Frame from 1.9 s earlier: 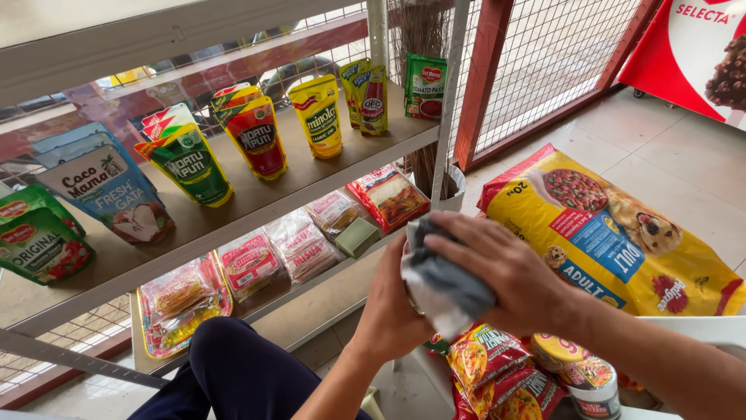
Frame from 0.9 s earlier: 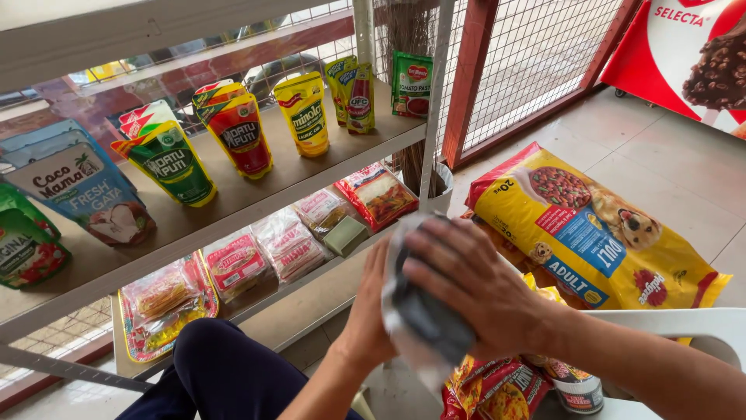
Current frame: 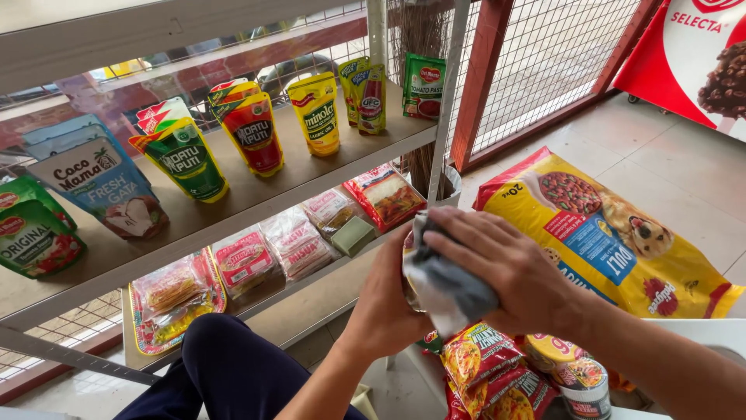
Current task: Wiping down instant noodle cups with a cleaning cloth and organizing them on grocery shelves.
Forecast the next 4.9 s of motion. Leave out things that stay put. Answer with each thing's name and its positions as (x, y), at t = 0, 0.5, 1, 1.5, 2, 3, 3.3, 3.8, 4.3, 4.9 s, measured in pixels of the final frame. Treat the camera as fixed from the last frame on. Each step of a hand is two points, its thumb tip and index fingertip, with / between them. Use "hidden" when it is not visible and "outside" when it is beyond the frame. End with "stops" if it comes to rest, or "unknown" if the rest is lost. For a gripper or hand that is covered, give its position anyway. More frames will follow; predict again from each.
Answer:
gray and white cleaning cloth: (448, 280) (445, 301) (437, 300) (436, 296) (438, 291) (436, 266) (435, 273) (444, 275) (450, 252) (438, 271)
yellow Batchoy instant noodle cup: (413, 271) (410, 253) (409, 245) (409, 236) (414, 225) (404, 230) (402, 222) (407, 231) (408, 241) (400, 236)
left hand: (455, 312)/(419, 221) (448, 303)/(414, 225) (442, 308)/(409, 223) (446, 300)/(407, 217) (449, 282)/(408, 207) (447, 280)/(402, 202) (446, 275)/(400, 203) (452, 285)/(406, 206) stops
right hand: (457, 298)/(430, 233) (445, 315)/(432, 256) (455, 312)/(414, 257) (443, 306)/(415, 258) (448, 307)/(426, 257) (451, 290)/(425, 233) (441, 292)/(419, 238) (451, 291)/(426, 243) (451, 284)/(431, 229) (458, 286)/(425, 242)

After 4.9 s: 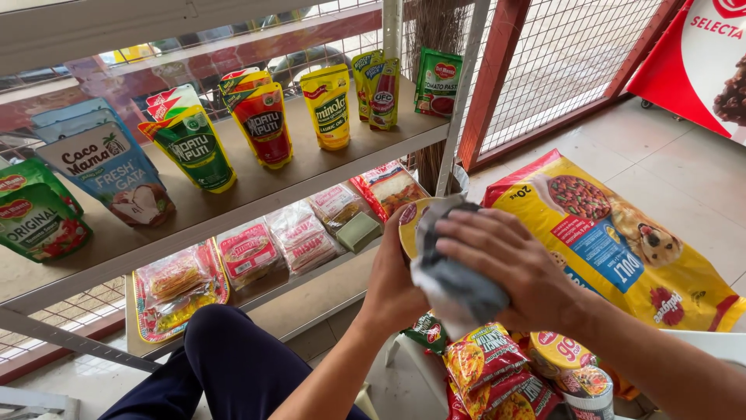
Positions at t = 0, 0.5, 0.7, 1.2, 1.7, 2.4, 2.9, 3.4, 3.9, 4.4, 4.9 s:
gray and white cleaning cloth: (456, 271) (459, 285) (465, 240) (468, 246) (458, 259) (450, 282) (462, 257) (449, 288) (450, 319) (450, 325) (453, 311)
yellow Batchoy instant noodle cup: (416, 233) (421, 227) (433, 247) (435, 251) (427, 255) (419, 244) (435, 266) (415, 242) (427, 241) (425, 244) (436, 236)
left hand: (464, 284)/(419, 205) (461, 282)/(420, 203) (466, 287)/(421, 205) (467, 287)/(417, 209) (464, 292)/(421, 214) (456, 294)/(416, 215) (466, 299)/(429, 218) (398, 228)/(446, 228) (390, 229)/(437, 223) (412, 235)/(431, 222) (404, 227)/(439, 228)
right hand: (475, 287)/(444, 240) (468, 300)/(440, 252) (482, 260)/(451, 213) (480, 263)/(454, 211) (471, 273)/(445, 223) (463, 296)/(432, 253) (468, 280)/(446, 230) (463, 310)/(441, 264) (458, 329)/(433, 293) (458, 338)/(434, 300) (458, 328)/(438, 290)

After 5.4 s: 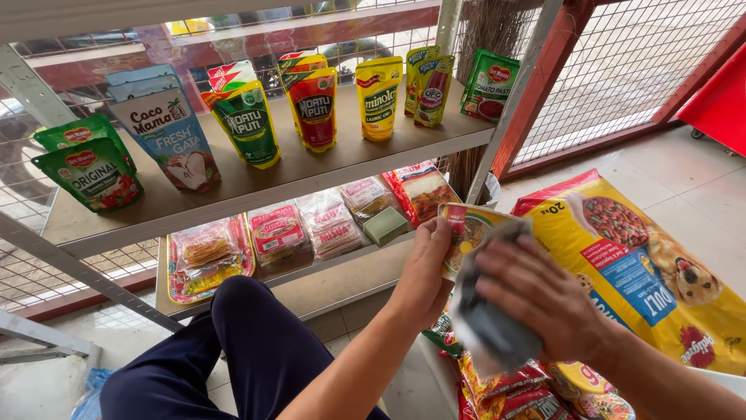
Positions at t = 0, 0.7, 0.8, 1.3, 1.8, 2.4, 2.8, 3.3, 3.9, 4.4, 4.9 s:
gray and white cleaning cloth: (492, 309) (505, 280) (494, 299) (488, 321) (494, 335) (517, 289) (494, 284) (492, 300) (495, 295) (515, 273) (528, 246)
yellow Batchoy instant noodle cup: (472, 239) (469, 252) (469, 250) (466, 247) (475, 256) (471, 254) (469, 225) (467, 230) (462, 232) (474, 236) (484, 247)
left hand: (442, 223)/(457, 217) (445, 225)/(465, 220) (444, 224)/(451, 212) (463, 238)/(463, 223) (460, 232)/(455, 225) (458, 235)/(462, 220) (426, 216)/(488, 223) (425, 218)/(476, 225) (429, 223)/(476, 229) (491, 277)/(427, 191) (492, 291)/(447, 199)
right hand: (489, 328)/(482, 280) (493, 306)/(491, 256) (494, 318)/(482, 272) (489, 326)/(475, 291) (491, 342)/(476, 302) (498, 308)/(505, 249) (493, 299)/(481, 268) (503, 296)/(486, 275) (504, 302)/(486, 277) (504, 316)/(519, 256) (540, 255)/(523, 208)

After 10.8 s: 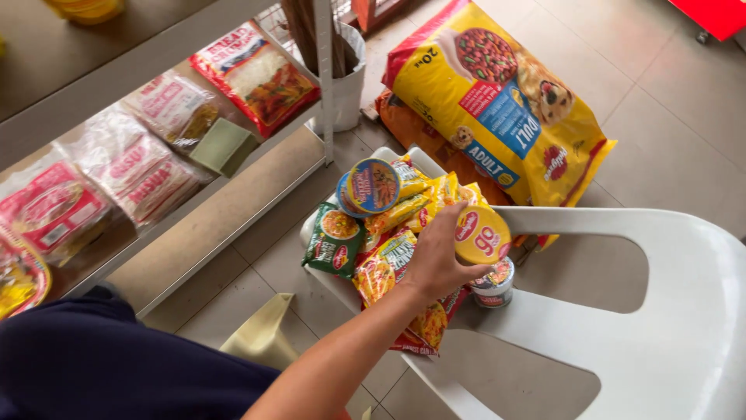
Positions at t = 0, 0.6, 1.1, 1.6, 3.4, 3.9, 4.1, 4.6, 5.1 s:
gray and white cleaning cloth: hidden hidden (103, 360) (259, 320) (401, 162) (475, 152) (491, 149) (516, 146) outside
yellow Spicy Bulalo instant noodle cup: (479, 237) (45, 194) (63, 231) (231, 201) (178, 191) (127, 220) (134, 219) (106, 134) (112, 112)
left hand: (487, 269)/(462, 201) outside outside/(23, 170) (138, 177)/(240, 152) (63, 183)/(165, 137) outside/(93, 155) (10, 208)/(101, 156) outside/(65, 77) outside/(78, 64)

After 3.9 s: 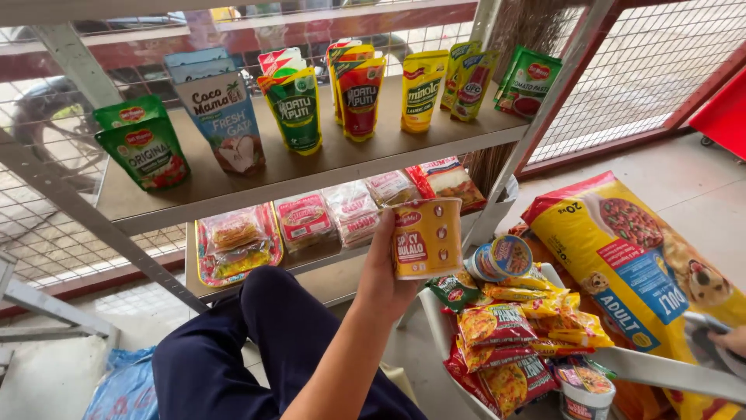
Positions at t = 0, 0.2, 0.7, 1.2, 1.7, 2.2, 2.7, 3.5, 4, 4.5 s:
gray and white cleaning cloth: (643, 295) (653, 303) (672, 317) (604, 154) (502, 214) (489, 242) (493, 212) (471, 259) (493, 226) (492, 210)
yellow Spicy Bulalo instant noodle cup: (427, 239) (430, 240) (444, 194) (452, 185) (443, 190) (442, 198) (441, 192) (430, 181) (438, 181) (432, 195)
left hand: (386, 210)/(425, 202) (389, 213)/(427, 203) (400, 172)/(436, 165) (410, 164)/(444, 161) (417, 167)/(457, 164) (415, 173)/(473, 173) (422, 176)/(472, 172) (401, 174)/(457, 175) (423, 180)/(479, 175) (422, 172)/(469, 167)

